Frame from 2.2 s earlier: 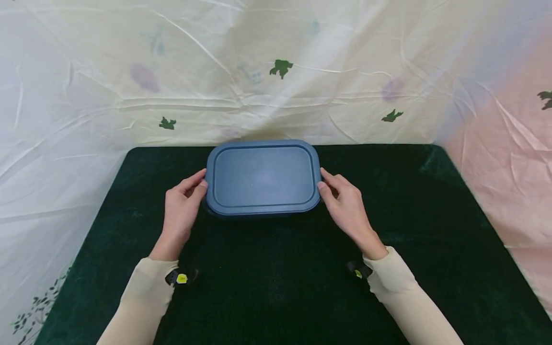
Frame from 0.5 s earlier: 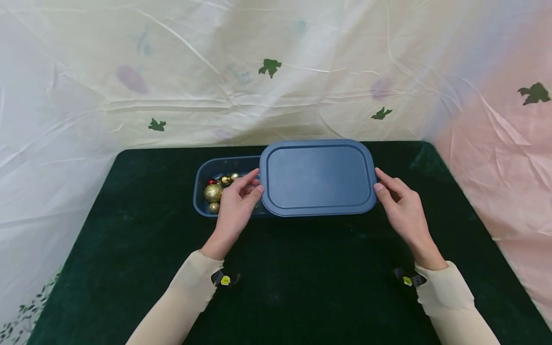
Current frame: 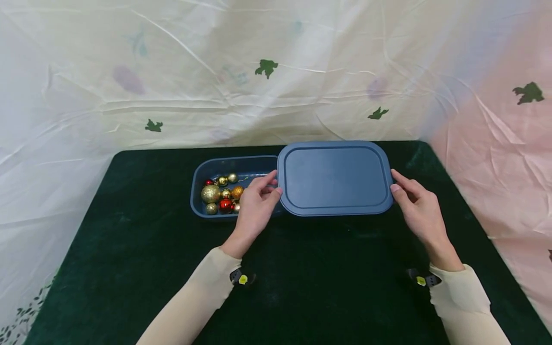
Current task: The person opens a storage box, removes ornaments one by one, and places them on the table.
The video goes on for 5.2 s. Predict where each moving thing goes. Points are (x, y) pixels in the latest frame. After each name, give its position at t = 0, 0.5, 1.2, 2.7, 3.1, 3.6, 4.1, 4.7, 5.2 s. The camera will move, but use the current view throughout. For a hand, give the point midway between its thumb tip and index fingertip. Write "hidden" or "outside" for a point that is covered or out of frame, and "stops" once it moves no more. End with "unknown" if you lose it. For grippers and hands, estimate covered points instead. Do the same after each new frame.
blue plastic box lid: (335, 177) (351, 178) (369, 180) (362, 189) (360, 191) stops
left hand: (280, 179) (297, 180) (316, 184) (322, 198) (325, 202) (334, 204) (336, 203) (302, 199) (258, 191)
right hand: (392, 178) (409, 180) (425, 181) (409, 189) (405, 192) (406, 193) (398, 193) (363, 194) (327, 196)

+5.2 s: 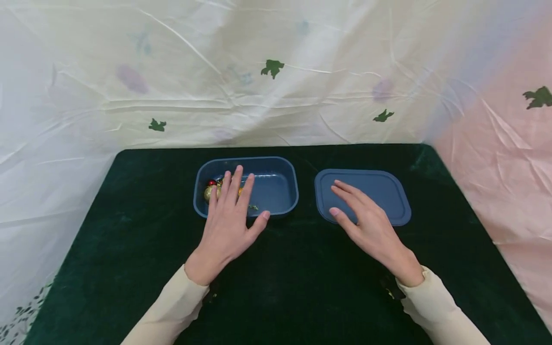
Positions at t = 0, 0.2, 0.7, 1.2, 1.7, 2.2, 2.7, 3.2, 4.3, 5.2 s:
orange glitter ball ornament: (241, 193) (241, 193) (241, 193) (241, 193) (241, 193) (241, 193) (241, 194) (244, 184) (267, 212) (266, 238)
left hand: (263, 194) (241, 189) (207, 182) (204, 180) unknown
right hand: (332, 199) (319, 199) (289, 199) (261, 193) (246, 186) (239, 189) (239, 192) (243, 184) (267, 212) (267, 238)

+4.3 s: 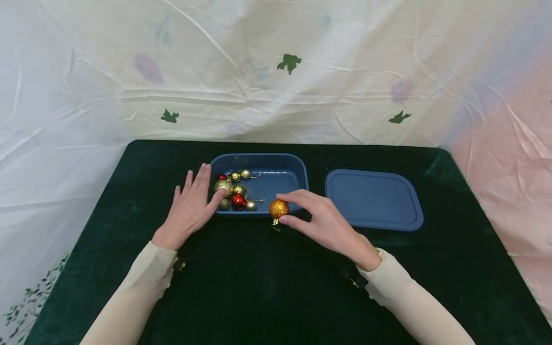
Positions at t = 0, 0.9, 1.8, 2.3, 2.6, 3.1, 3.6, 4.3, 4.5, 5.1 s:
orange glitter ball ornament: (279, 209) (276, 236) stops
small pale gold ball ornament: (250, 205) (250, 205) (250, 205) (250, 205) (250, 205) (250, 205) (253, 205) (256, 204) (256, 203) (265, 190)
right hand: (279, 209) (278, 235) (278, 233) (278, 234) (276, 225) (257, 195) (252, 196) (253, 204) (253, 204) (264, 191)

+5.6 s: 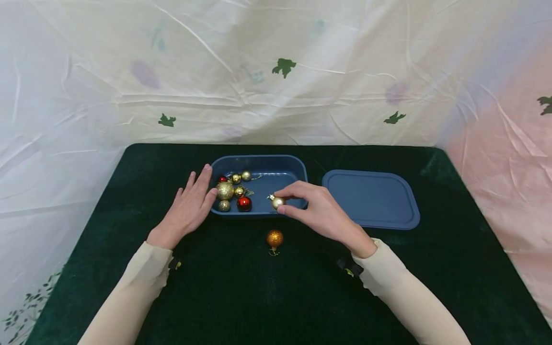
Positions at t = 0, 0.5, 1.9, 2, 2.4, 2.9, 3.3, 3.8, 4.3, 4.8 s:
small pale gold ball ornament: (278, 203) (292, 224) (293, 239) stops
right hand: (278, 203) (291, 225) (291, 239) (290, 239) (291, 240) (288, 228) (263, 205) (246, 195) (243, 196) (240, 202)

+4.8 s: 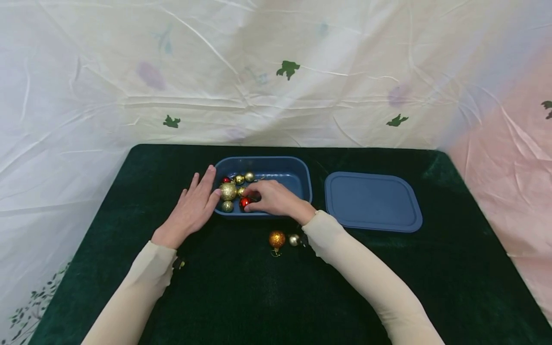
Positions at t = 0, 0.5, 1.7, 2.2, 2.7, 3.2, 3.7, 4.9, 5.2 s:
shiny red ball ornament: (246, 203) (248, 198) (271, 202) (286, 213) (301, 225) (311, 232) (312, 238) stops
right hand: (244, 202) (246, 198) (272, 202) (288, 214) (302, 225) (313, 233) (314, 238) unknown

